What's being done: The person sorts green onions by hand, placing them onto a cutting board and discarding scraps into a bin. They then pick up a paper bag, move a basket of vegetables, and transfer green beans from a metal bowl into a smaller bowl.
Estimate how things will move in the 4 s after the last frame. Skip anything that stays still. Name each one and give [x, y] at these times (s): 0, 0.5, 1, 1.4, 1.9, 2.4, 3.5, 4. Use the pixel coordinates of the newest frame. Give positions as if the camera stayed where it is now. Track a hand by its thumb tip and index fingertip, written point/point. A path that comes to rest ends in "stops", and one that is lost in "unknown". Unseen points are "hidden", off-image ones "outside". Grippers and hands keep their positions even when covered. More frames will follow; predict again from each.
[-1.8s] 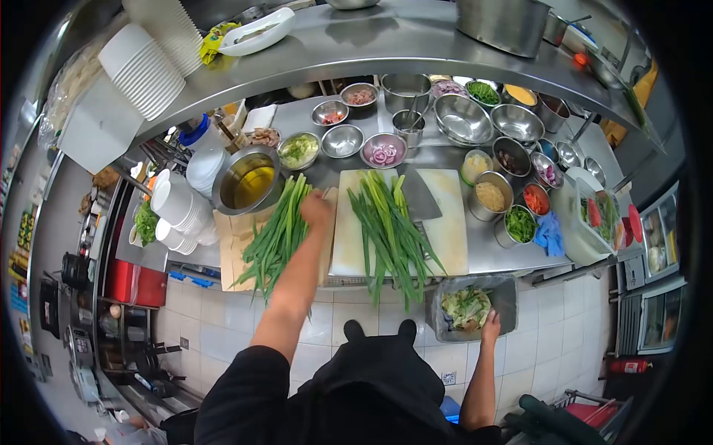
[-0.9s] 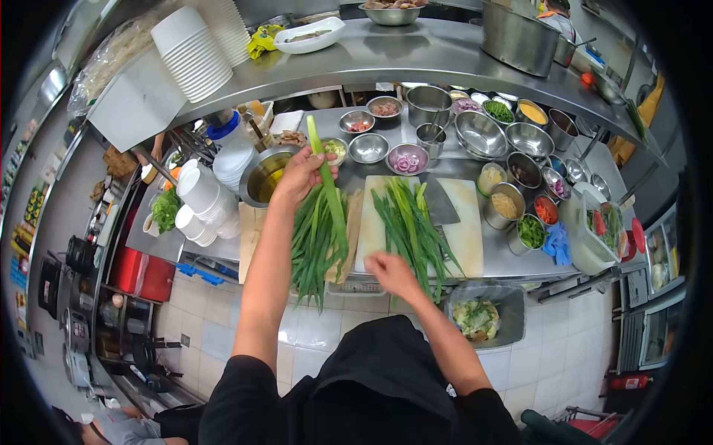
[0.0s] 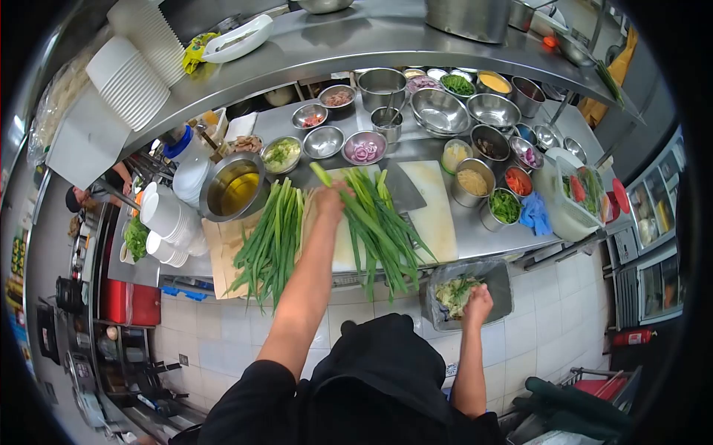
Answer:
bunch of green onions: hidden hidden hidden hidden hidden [306, 225] [211, 201] [276, 204]
left hand: [338, 179]/[342, 178] [295, 201]/[291, 203] [308, 214]/[300, 215] [307, 221]/[297, 215] [309, 216]/[303, 211] [317, 205]/[304, 202] [141, 144]/[155, 145] [184, 150]/[198, 160]
right hand: [483, 284]/[472, 289] [472, 298]/[476, 298] [433, 310]/[434, 316] [394, 306]/[398, 312] [374, 323]/[376, 318] [383, 336]/[387, 333] [300, 257]/[299, 254] [418, 227]/[414, 245]

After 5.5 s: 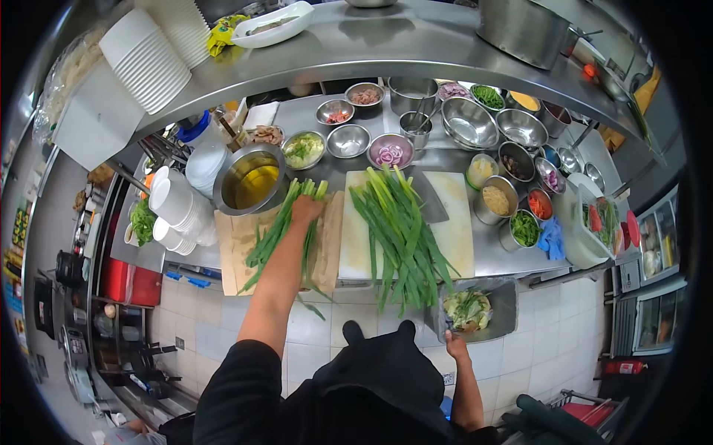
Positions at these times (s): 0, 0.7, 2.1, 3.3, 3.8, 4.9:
bunch of green onions: [309, 228] [281, 196] hidden hidden hidden hidden
green onion stalk: hidden hidden hidden [378, 232] [412, 240] [391, 236]
left hand: [312, 201]/[309, 202] [250, 146]/[258, 135] [310, 202]/[303, 198] [385, 209]/[394, 198] [412, 202]/[420, 192] [375, 189]/[377, 188]
right hand: [444, 329]/[446, 332] [320, 252]/[319, 254] [480, 319]/[483, 316] [400, 239]/[398, 238] [483, 313]/[497, 298] [503, 312]/[492, 319]

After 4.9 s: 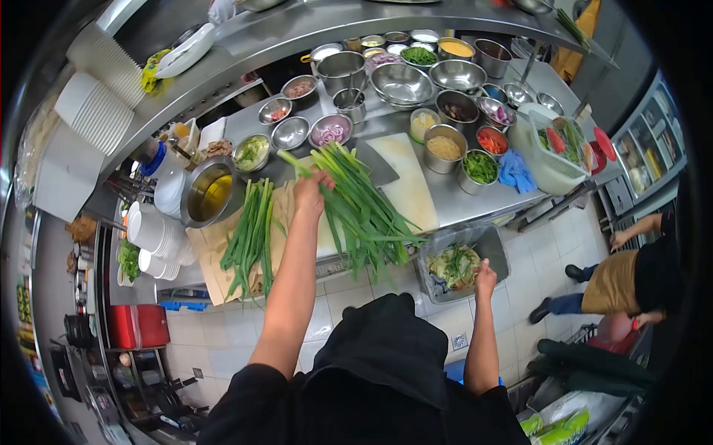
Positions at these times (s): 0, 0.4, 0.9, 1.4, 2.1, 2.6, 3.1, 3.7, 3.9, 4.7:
green onion stalk: hidden hidden [261, 238] [286, 189] [332, 204] hidden hidden hidden hidden hidden
bunch of green onions: hidden hidden hidden hidden hidden [256, 222] [256, 213] [270, 190] [259, 192] [217, 223]
left hand: [312, 166]/[315, 165] [276, 200]/[269, 195] [263, 208]/[258, 207] [254, 158]/[262, 155] [316, 190]/[317, 187] [259, 212]/[254, 214] [258, 188]/[261, 179] [266, 171]/[283, 158] [216, 166]/[249, 150] [146, 195]/[158, 187]
right hand: [486, 257]/[477, 267] [476, 259]/[496, 259] [373, 304]/[383, 307] [300, 222]/[301, 219] [349, 196]/[357, 183] [347, 264]/[350, 251] [319, 227]/[320, 216] [292, 161]/[282, 161] [292, 200]/[281, 199] [328, 240]/[331, 243]

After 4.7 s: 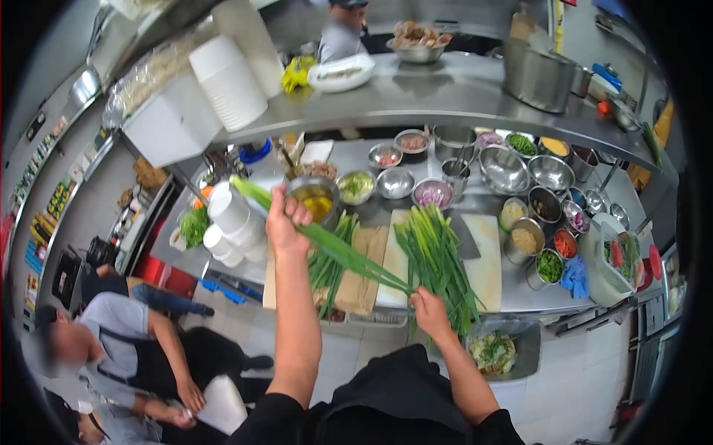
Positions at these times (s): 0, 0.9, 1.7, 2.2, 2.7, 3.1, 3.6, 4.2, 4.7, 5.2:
bunch of green onions: [329, 243] [426, 264] hidden hidden hidden hidden hidden hidden hidden hidden
bunch of green onions: hidden hidden [342, 251] [342, 248] [375, 260] [414, 280] [494, 275] [435, 279] [417, 270] hidden
left hand: [271, 188]/[285, 186] [426, 229]/[427, 233] [352, 239]/[346, 238] [350, 223]/[353, 223] [385, 238]/[393, 236] [427, 270]/[436, 270] [504, 241]/[509, 237] [414, 239]/[412, 234] [421, 230]/[417, 234] [384, 249]/[382, 245]
right hand: [415, 293]/[415, 297] [510, 353]/[499, 366] [468, 385]/[468, 389] [446, 370]/[453, 363] [396, 215]/[397, 201] [490, 252]/[492, 252] [494, 297]/[491, 279] [519, 306]/[515, 312] [518, 344]/[525, 345] [487, 363]/[493, 358]

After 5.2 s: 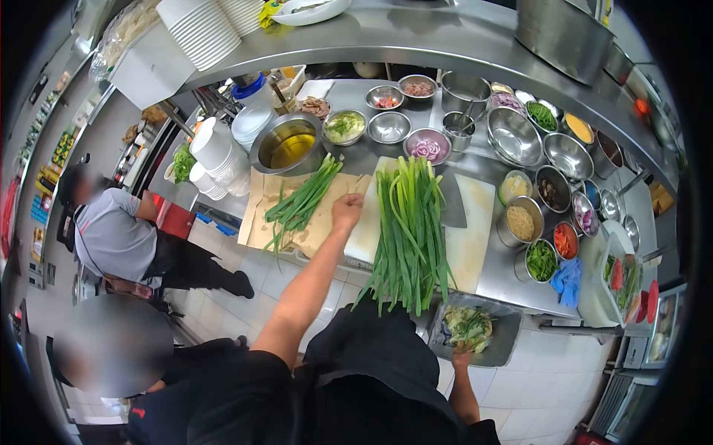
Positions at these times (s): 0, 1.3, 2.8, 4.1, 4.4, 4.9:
bunch of green onions: hidden [312, 184] [332, 192] [354, 231] [391, 222] hidden
left hand: [359, 198]/[358, 193] [336, 171]/[350, 168] [303, 112]/[317, 106] [346, 149]/[359, 156] [398, 166]/[406, 172] [332, 177]/[326, 173]
right hand: [455, 341]/[464, 338] [373, 110]/[378, 100] [450, 285]/[429, 297] [492, 336]/[481, 327] [489, 334]/[490, 337] [431, 333]/[448, 335]

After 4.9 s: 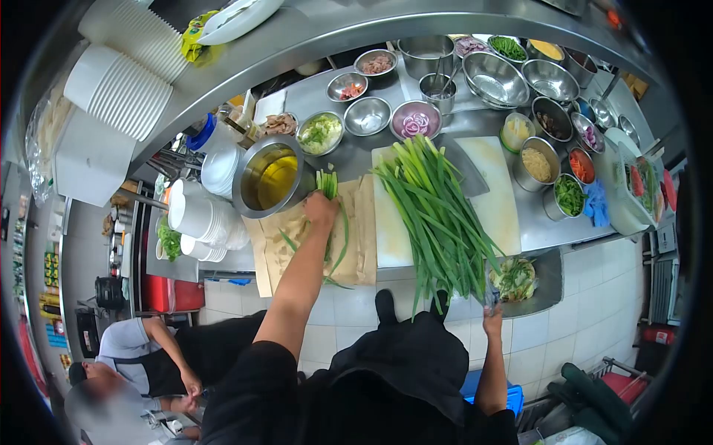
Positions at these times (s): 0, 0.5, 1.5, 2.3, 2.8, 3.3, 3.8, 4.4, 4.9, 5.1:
bunch of green onions: [328, 217] [314, 214] [409, 216] hidden hidden hidden hidden hidden hidden hidden
bunch of green onions: hidden hidden [323, 224] [320, 218] [329, 183] [408, 213] hidden hidden hidden hidden
thin green onion stalks: hidden hidden hidden hidden [317, 240] [317, 240] [317, 226] [316, 218] [299, 221] [288, 215]
left hand: [331, 193]/[323, 190] [315, 172]/[326, 168] [382, 166]/[384, 166] [328, 185]/[329, 181] [299, 135]/[304, 120] [384, 170]/[384, 171] [349, 191]/[333, 187] [328, 196]/[321, 190] [314, 176]/[313, 159] [310, 173]/[302, 153]
right hand: [487, 302]/[502, 297] [406, 313]/[409, 299] [537, 294]/[528, 299] [441, 338]/[450, 332] [364, 238]/[364, 236] [523, 282]/[514, 293] [542, 291]/[550, 291] [477, 296]/[477, 304] [396, 326]/[404, 302] [368, 309]/[365, 285]

